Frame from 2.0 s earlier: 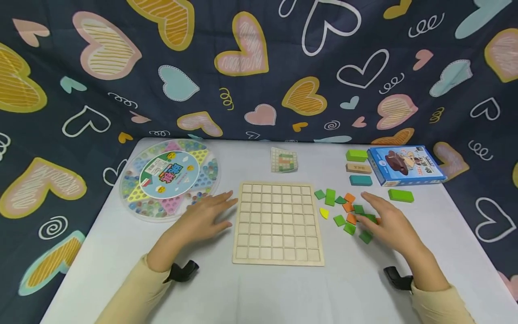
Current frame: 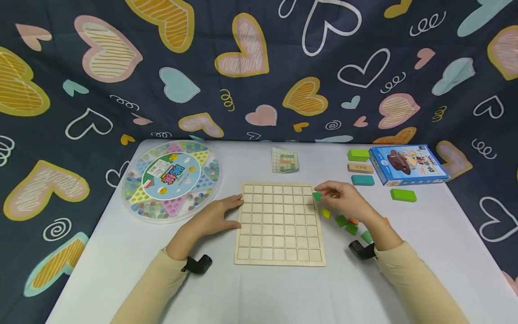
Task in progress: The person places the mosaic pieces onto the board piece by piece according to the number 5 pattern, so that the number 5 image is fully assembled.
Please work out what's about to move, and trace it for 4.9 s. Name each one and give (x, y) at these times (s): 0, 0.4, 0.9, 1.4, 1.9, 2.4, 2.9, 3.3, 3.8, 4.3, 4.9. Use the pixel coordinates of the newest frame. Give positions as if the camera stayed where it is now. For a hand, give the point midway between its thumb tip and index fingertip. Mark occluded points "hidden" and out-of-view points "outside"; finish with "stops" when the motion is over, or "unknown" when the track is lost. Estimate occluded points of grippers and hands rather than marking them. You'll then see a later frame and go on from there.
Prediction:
dark green quarter-circle tile: (317, 196) (290, 196) (269, 197) stops
right hand: (314, 195) (288, 193) (265, 194) (264, 196) (266, 195) (267, 194) (301, 187) (342, 191) (349, 195) stops

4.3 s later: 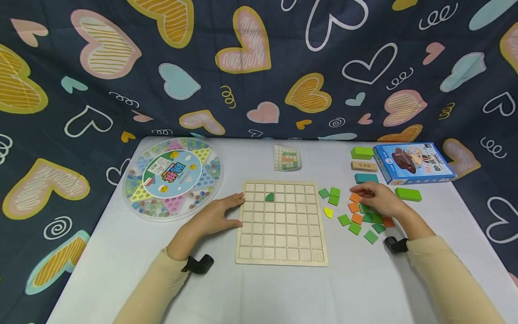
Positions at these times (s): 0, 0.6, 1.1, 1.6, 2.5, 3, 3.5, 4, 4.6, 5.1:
orange square tile: (355, 197) (354, 197) (347, 194) (306, 201) (270, 207) stops
right hand: (352, 194) (351, 197) (343, 194) (301, 203) (265, 208) (265, 209) (275, 206) (329, 203) (350, 204) (350, 205)

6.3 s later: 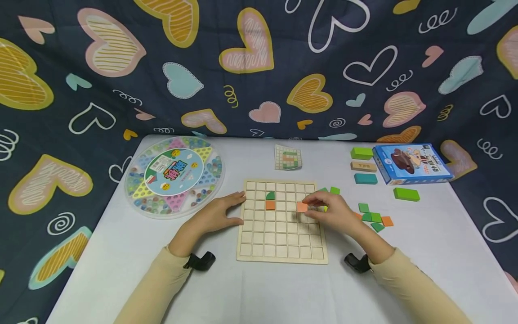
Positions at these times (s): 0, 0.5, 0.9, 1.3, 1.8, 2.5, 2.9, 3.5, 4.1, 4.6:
orange square tile: (302, 207) (273, 213) stops
orange square tile: (359, 216) (359, 216) (359, 216) (359, 216) (359, 216) (359, 216) (357, 217) (354, 215) (320, 211) (286, 214)
right hand: (300, 208) (271, 214) (267, 217) (269, 217) (315, 210) (355, 216) (353, 216) (350, 215) (317, 213) (283, 216)

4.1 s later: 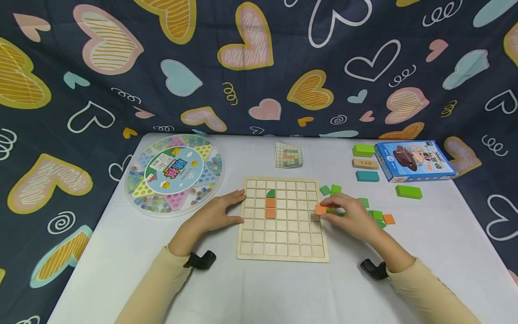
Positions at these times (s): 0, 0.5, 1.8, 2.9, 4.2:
orange square tile: (321, 210) (286, 213) (281, 213) stops
orange square tile: (388, 219) (388, 219) (388, 219) (389, 219) (329, 212)
right hand: (318, 211) (283, 214) (315, 207) (384, 218) (325, 213)

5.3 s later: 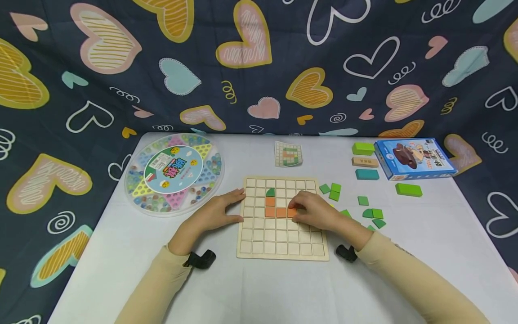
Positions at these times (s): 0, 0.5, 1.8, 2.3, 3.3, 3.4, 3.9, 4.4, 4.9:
dark green square tile: (325, 189) (325, 189) (325, 188) (324, 185) (282, 192) stops
right hand: (286, 215) (295, 207) (321, 187) (321, 186) (278, 193) (278, 193) (279, 192) (315, 187) (336, 186)

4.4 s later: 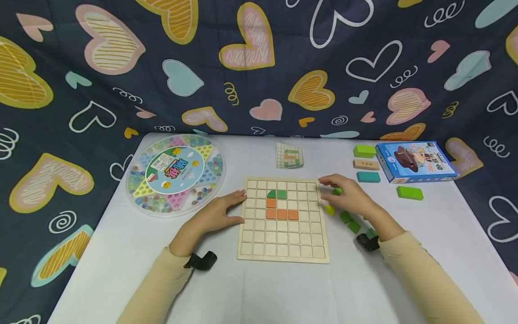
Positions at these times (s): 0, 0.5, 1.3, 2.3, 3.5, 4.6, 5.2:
light green square tile: (338, 191) (338, 191) (340, 190) (302, 193) (293, 194) stops
right hand: (317, 189) (337, 188) (339, 189) (301, 194) (290, 196) (331, 196) (328, 196)

